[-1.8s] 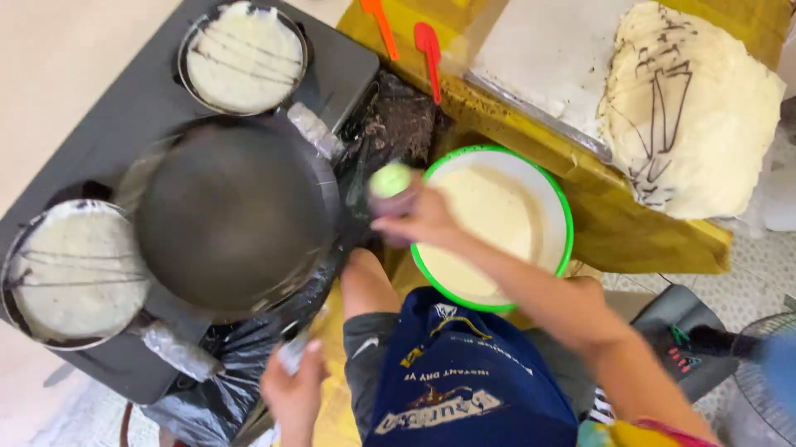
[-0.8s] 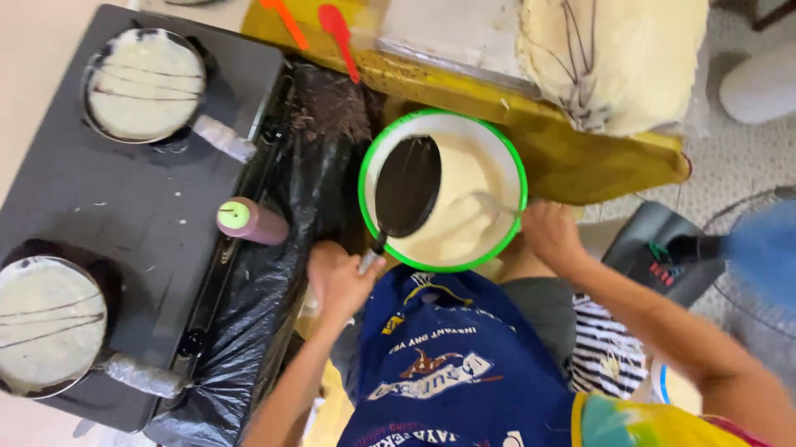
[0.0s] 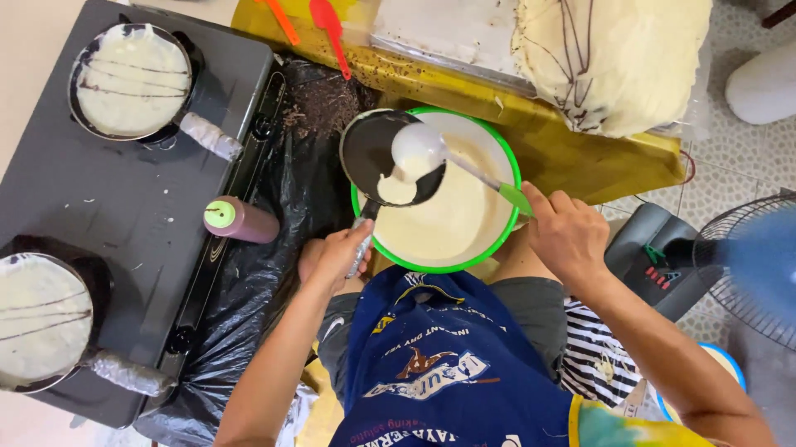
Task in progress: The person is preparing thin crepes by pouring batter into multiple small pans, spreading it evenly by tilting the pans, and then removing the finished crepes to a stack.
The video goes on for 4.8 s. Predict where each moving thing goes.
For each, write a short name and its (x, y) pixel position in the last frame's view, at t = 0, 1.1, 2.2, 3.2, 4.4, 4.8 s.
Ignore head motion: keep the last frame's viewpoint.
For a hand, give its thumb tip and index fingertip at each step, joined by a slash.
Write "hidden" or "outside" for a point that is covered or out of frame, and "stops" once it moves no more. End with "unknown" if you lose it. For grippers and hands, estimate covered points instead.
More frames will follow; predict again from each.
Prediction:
small black frying pan with wrapped handle: (392, 159) (424, 184) (461, 174) (406, 174) outside (35, 298)
small black frying pan with wrapped handle: (37, 323) (37, 323) (37, 323) (37, 323) (64, 144) (393, 129)
ladle with green handle: (463, 168) (462, 166) (520, 140) (479, 244) (499, 257) (499, 257)
left hand: (370, 223)/(369, 246) (397, 216)/(388, 239) (407, 258)/(405, 274) (352, 251)/(355, 260) (122, 360)/(151, 359) (111, 362)/(126, 351)
right hand: (543, 215)/(526, 185) (516, 216)/(515, 191) (565, 212)/(576, 184) (505, 262)/(501, 248) (228, 239)/(228, 260) (488, 214)/(451, 211)

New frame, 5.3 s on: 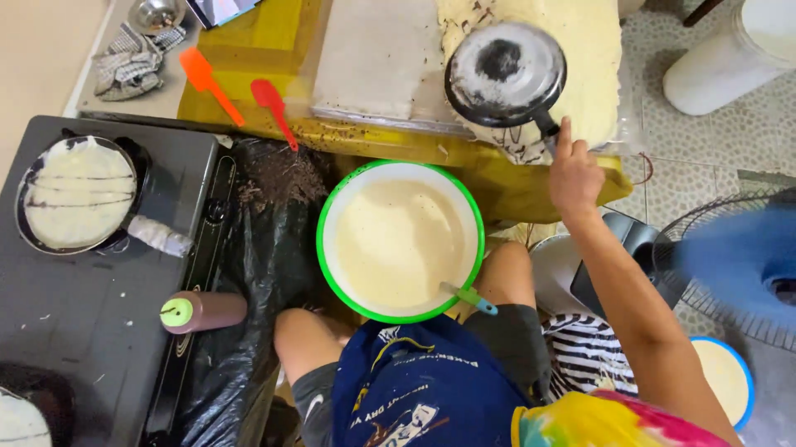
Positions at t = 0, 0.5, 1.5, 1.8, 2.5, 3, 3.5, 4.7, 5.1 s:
small black frying pan with wrapped handle: (505, 75) (504, 75) (357, 67) (166, 255) (266, 291) (381, 247) (153, 298) (360, 230) (367, 216)
ladle with green handle: (465, 296) (465, 296) (465, 296) (465, 296) (465, 296) (465, 296) (465, 296) (475, 227) (421, 230)
chocolate sauce squeeze bottle with green cap: (205, 310) (205, 310) (205, 310) (252, 299) (371, 269) (446, 253) (296, 234) (206, 305) (206, 305)
right hand: (565, 157)/(567, 116) (577, 143)/(567, 100) (426, 177)/(432, 181) (306, 324)/(288, 330) (343, 300)/(351, 242) (415, 274)/(438, 238) (296, 262)/(282, 211) (537, 231)/(533, 233) (500, 252)/(487, 228)

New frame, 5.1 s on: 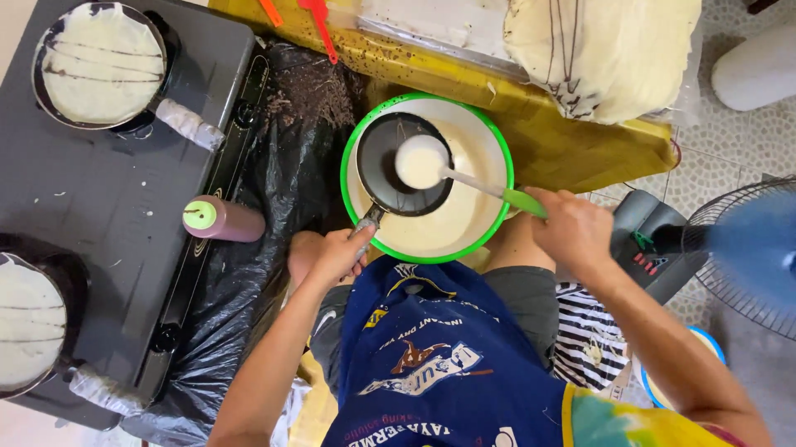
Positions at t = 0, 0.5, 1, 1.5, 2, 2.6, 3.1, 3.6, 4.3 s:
small black frying pan with wrapped handle: (404, 164) (376, 161) (407, 139) (439, 175) (457, 173) (418, 180) (419, 186) (411, 164) (282, 98)
small black frying pan with wrapped handle: (101, 66) (101, 66) (101, 66) (101, 66) (101, 66) (101, 66) (101, 66) (101, 66) outside
ladle with green handle: (470, 181) (450, 150) (450, 189) (472, 168) (492, 155) (472, 238) (474, 246) (491, 251) (491, 251)
left hand: (371, 230)/(364, 249) (347, 235)/(359, 260) (397, 230)/(405, 252) (397, 242)/(386, 260) (405, 252)/(400, 270) (357, 249)/(333, 269) (346, 251)/(349, 259) (364, 244)/(352, 252) (306, 197)/(319, 218)
right hand: (541, 219)/(531, 194) (524, 197)/(515, 165) (527, 230)/(510, 201) (516, 219)/(519, 194) (534, 216)/(540, 189) (495, 257)/(502, 249) (493, 264)/(495, 257) (279, 148)/(286, 132) (300, 58)/(280, 68)

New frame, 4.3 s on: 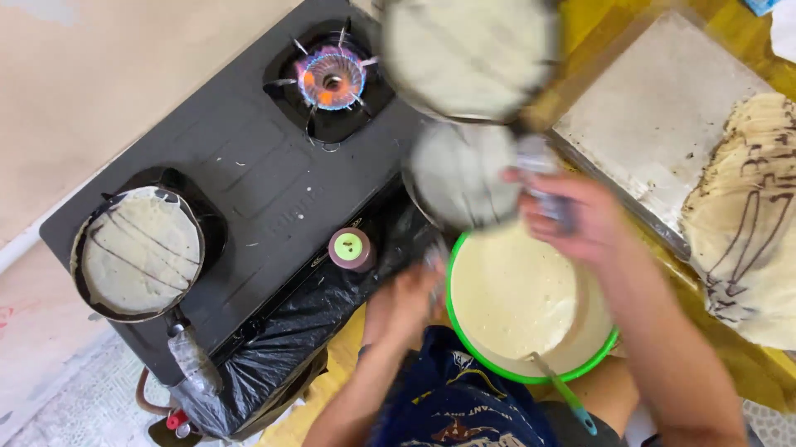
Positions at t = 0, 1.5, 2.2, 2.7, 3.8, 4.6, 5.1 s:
small black frying pan with wrapped handle: (465, 174) (354, 91) stops
small black frying pan with wrapped handle: (470, 52) outside (242, 263) (450, 294) (288, 249) (519, 300) (517, 274)
ladle with green handle: (562, 390) (562, 390) (562, 390) (562, 390) hidden (591, 381) (635, 382)
chocolate sauce squeeze bottle with green cap: (352, 250) (352, 250) (373, 255) (552, 373) (410, 274) (409, 295) (409, 295)
left hand: (444, 270)/(442, 292) (504, 348)/(505, 341) (309, 403)/(308, 400) (426, 394)/(412, 416) (328, 387)/(327, 386) (472, 372)/(449, 384) (471, 340)/(441, 336)
right hand: (533, 180)/(506, 174) outside (363, 291)/(395, 228) (523, 391)/(534, 332) (401, 284)/(423, 243) (627, 409)/(618, 420) outside/(694, 430)

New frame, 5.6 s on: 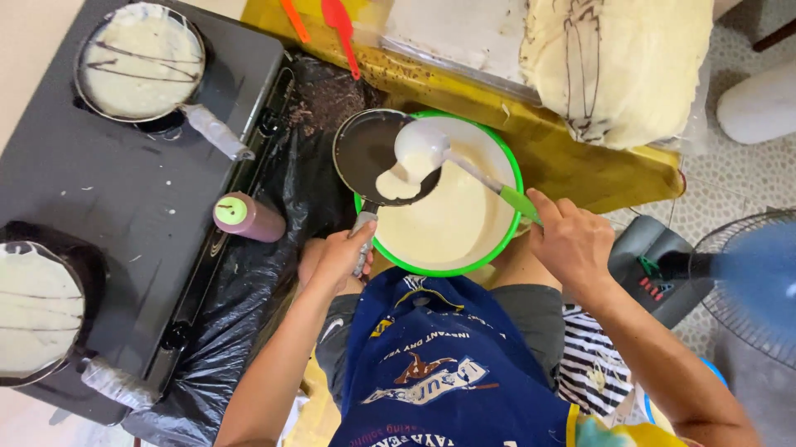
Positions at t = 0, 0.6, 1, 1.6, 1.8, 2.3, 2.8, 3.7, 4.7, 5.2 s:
small black frying pan with wrapped handle: (32, 313) (32, 313) (32, 313) (32, 313) (32, 313) (32, 313) (32, 313) (32, 313) (403, 121) outside
small black frying pan with wrapped handle: (387, 156) (390, 132) (433, 174) (452, 184) (462, 186) (391, 165) (438, 173) (421, 186) (23, 315) (28, 318)
ladle with green handle: (470, 169) (461, 168) (475, 160) (507, 171) (515, 163) (522, 202) (478, 240) (497, 264) stops
left hand: (375, 223)/(371, 246) (398, 235)/(402, 243) (402, 214)/(395, 240) (418, 270)/(413, 282) (425, 276)/(419, 288) (371, 249)/(369, 259) (366, 234)/(353, 246) (338, 250)/(336, 249) (102, 362)/(114, 357) unknown
right hand: (545, 225)/(533, 192) (554, 224)/(540, 188) (528, 214)/(533, 189) (569, 234)/(563, 208) (574, 234)/(569, 201) (569, 255)/(585, 235) (516, 262)/(507, 244) (128, 340)/(156, 333) (501, 202)/(461, 195) (655, 36)/(675, 1)

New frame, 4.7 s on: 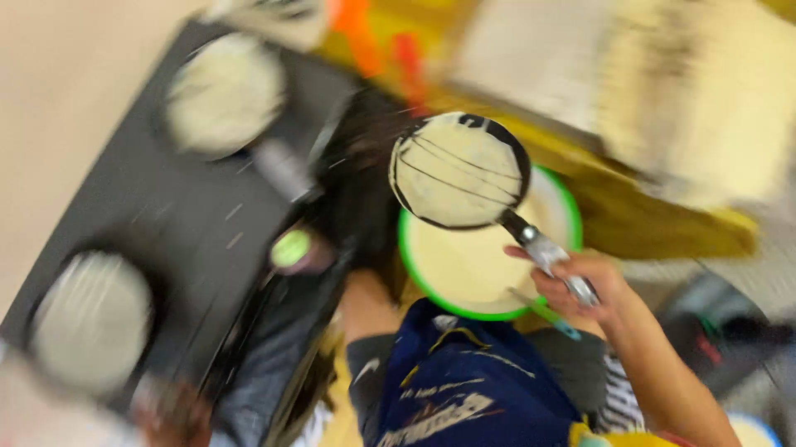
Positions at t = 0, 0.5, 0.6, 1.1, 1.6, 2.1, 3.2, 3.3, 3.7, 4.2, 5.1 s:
small black frying pan with wrapped handle: (459, 171) outside (680, 17) outside (191, 314) (289, 306) (195, 290) (112, 343) (359, 248) (440, 231) (425, 212)
ladle with green handle: (545, 313) (545, 313) (545, 313) (545, 313) (545, 313) (545, 313) (545, 313) (545, 313) (545, 313) (558, 266) (520, 227)
chocolate sauce squeeze bottle with green cap: (302, 251) (302, 251) (302, 251) (302, 251) (302, 251) (387, 282) (356, 245) (302, 274) (290, 280) stops
right hand: (559, 264)/(514, 249) (732, 88)/(756, 53) (718, 81)/(728, 63) (635, 89)/(635, 92) (336, 311)/(346, 300) (367, 308)/(380, 254) (355, 279)/(356, 224) (310, 300)/(307, 249) (461, 297)/(461, 282) (605, 284)/(602, 284) (598, 283)/(589, 253)

